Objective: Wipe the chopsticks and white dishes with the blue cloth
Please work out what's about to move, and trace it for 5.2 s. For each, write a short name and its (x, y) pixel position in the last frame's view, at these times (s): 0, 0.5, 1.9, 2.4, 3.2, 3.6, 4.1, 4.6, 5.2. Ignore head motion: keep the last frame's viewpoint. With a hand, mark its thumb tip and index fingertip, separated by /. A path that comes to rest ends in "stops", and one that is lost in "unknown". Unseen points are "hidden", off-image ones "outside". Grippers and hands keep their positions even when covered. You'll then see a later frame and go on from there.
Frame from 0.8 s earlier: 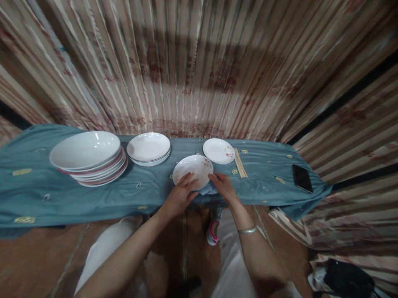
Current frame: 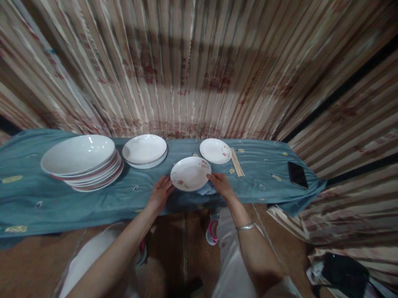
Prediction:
white plate with red flower pattern: (190, 174) (189, 174) (184, 172) stops
blue cloth: (207, 190) (206, 191) (204, 174) (197, 167) (186, 157) (174, 157) (168, 175) (176, 184) (192, 189)
right hand: (207, 174)/(211, 183) (205, 174)/(211, 183) (205, 170)/(205, 169) (202, 164)/(201, 162) (188, 157)/(184, 152) (172, 165)/(166, 161) (172, 182)/(163, 180) (181, 192)/(173, 193) (196, 196)/(190, 200)

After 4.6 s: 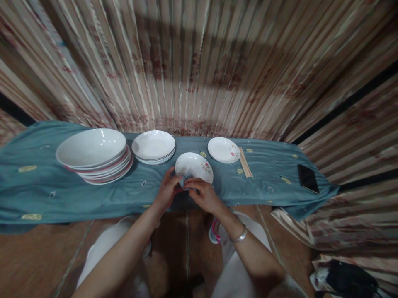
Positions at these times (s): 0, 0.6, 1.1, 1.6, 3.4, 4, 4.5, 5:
white plate with red flower pattern: (194, 171) (195, 171) (196, 169) (210, 163) (223, 148) stops
blue cloth: (185, 181) (200, 187) (222, 176) (223, 183) (223, 170) (219, 171) (216, 172) (192, 176)
left hand: (182, 177)/(178, 168) (184, 176)/(178, 167) (186, 175)/(178, 167) (200, 170)/(192, 163) unknown
right hand: (190, 190)/(182, 190) (204, 194)/(198, 198) (222, 181)/(217, 181) (225, 171)/(224, 180) (231, 159)/(227, 166) unknown

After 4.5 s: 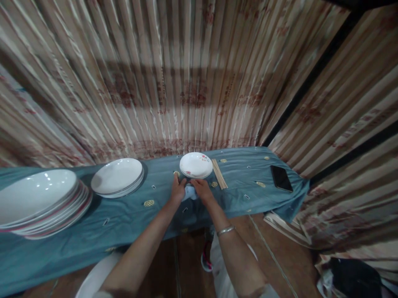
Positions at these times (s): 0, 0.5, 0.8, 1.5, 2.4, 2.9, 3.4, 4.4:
blue cloth: (190, 193) (164, 203) (150, 207) (141, 193) (141, 190) (153, 205) (177, 229) (174, 204)
white plate with thin dark rim: (117, 175) (117, 175) (117, 175) (114, 178) (117, 180) (128, 188) (152, 202) (161, 203)
right hand: (191, 180)/(187, 185) (163, 188)/(159, 192) (149, 190)/(147, 195) (135, 178)/(141, 186) (143, 178)/(143, 183) (154, 189)/(159, 197) (175, 205)/(180, 216) (177, 203)/(173, 197)

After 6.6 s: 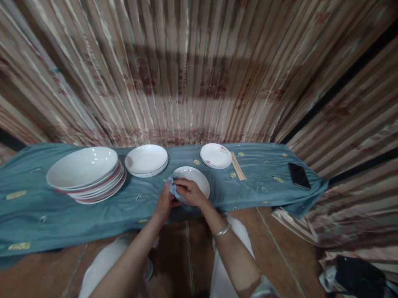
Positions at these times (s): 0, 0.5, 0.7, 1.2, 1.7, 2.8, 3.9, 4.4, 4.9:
blue cloth: (174, 187) (179, 201) (183, 203) (194, 202) (199, 191) (190, 174) (177, 185) (181, 197) (191, 199)
left hand: (168, 183)/(176, 180) (171, 181)/(174, 176) (174, 183)/(173, 177) (175, 185)/(172, 177) stops
right hand: (176, 188)/(170, 184) (181, 201)/(177, 199) (186, 205)/(181, 203) (197, 203)/(192, 202) (203, 192)/(199, 191) (189, 183)/(189, 170) (180, 189)/(172, 187) (183, 199)/(180, 198) (195, 203)/(190, 203)

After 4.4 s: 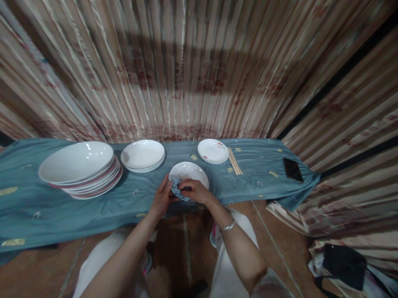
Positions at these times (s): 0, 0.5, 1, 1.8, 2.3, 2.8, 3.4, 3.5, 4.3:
blue cloth: (178, 191) (188, 194) (195, 187) (200, 176) (193, 169) (187, 166) (176, 170) (174, 171) (176, 191)
right hand: (181, 194)/(177, 193) (192, 198)/(188, 197) (199, 194)/(195, 192) (200, 179)/(197, 179) (193, 175)/(192, 166) (185, 174)/(184, 163) (177, 177)/(171, 168) (176, 178)/(170, 171) (175, 195)/(175, 192)

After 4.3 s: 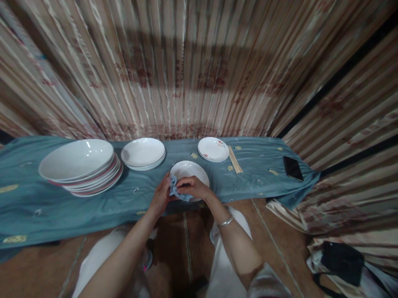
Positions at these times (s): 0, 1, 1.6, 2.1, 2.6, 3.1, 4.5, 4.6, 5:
blue cloth: (177, 189) (198, 195) (202, 178) (200, 170) (194, 165) (184, 163) (182, 193) (185, 192) (193, 185)
right hand: (176, 193)/(176, 190) (200, 197)/(197, 197) (205, 183)/(202, 185) (201, 176)/(198, 171) (193, 173)/(191, 164) (182, 175)/(180, 163) (183, 198)/(183, 198) (187, 197)/(186, 198) (197, 191)/(196, 193)

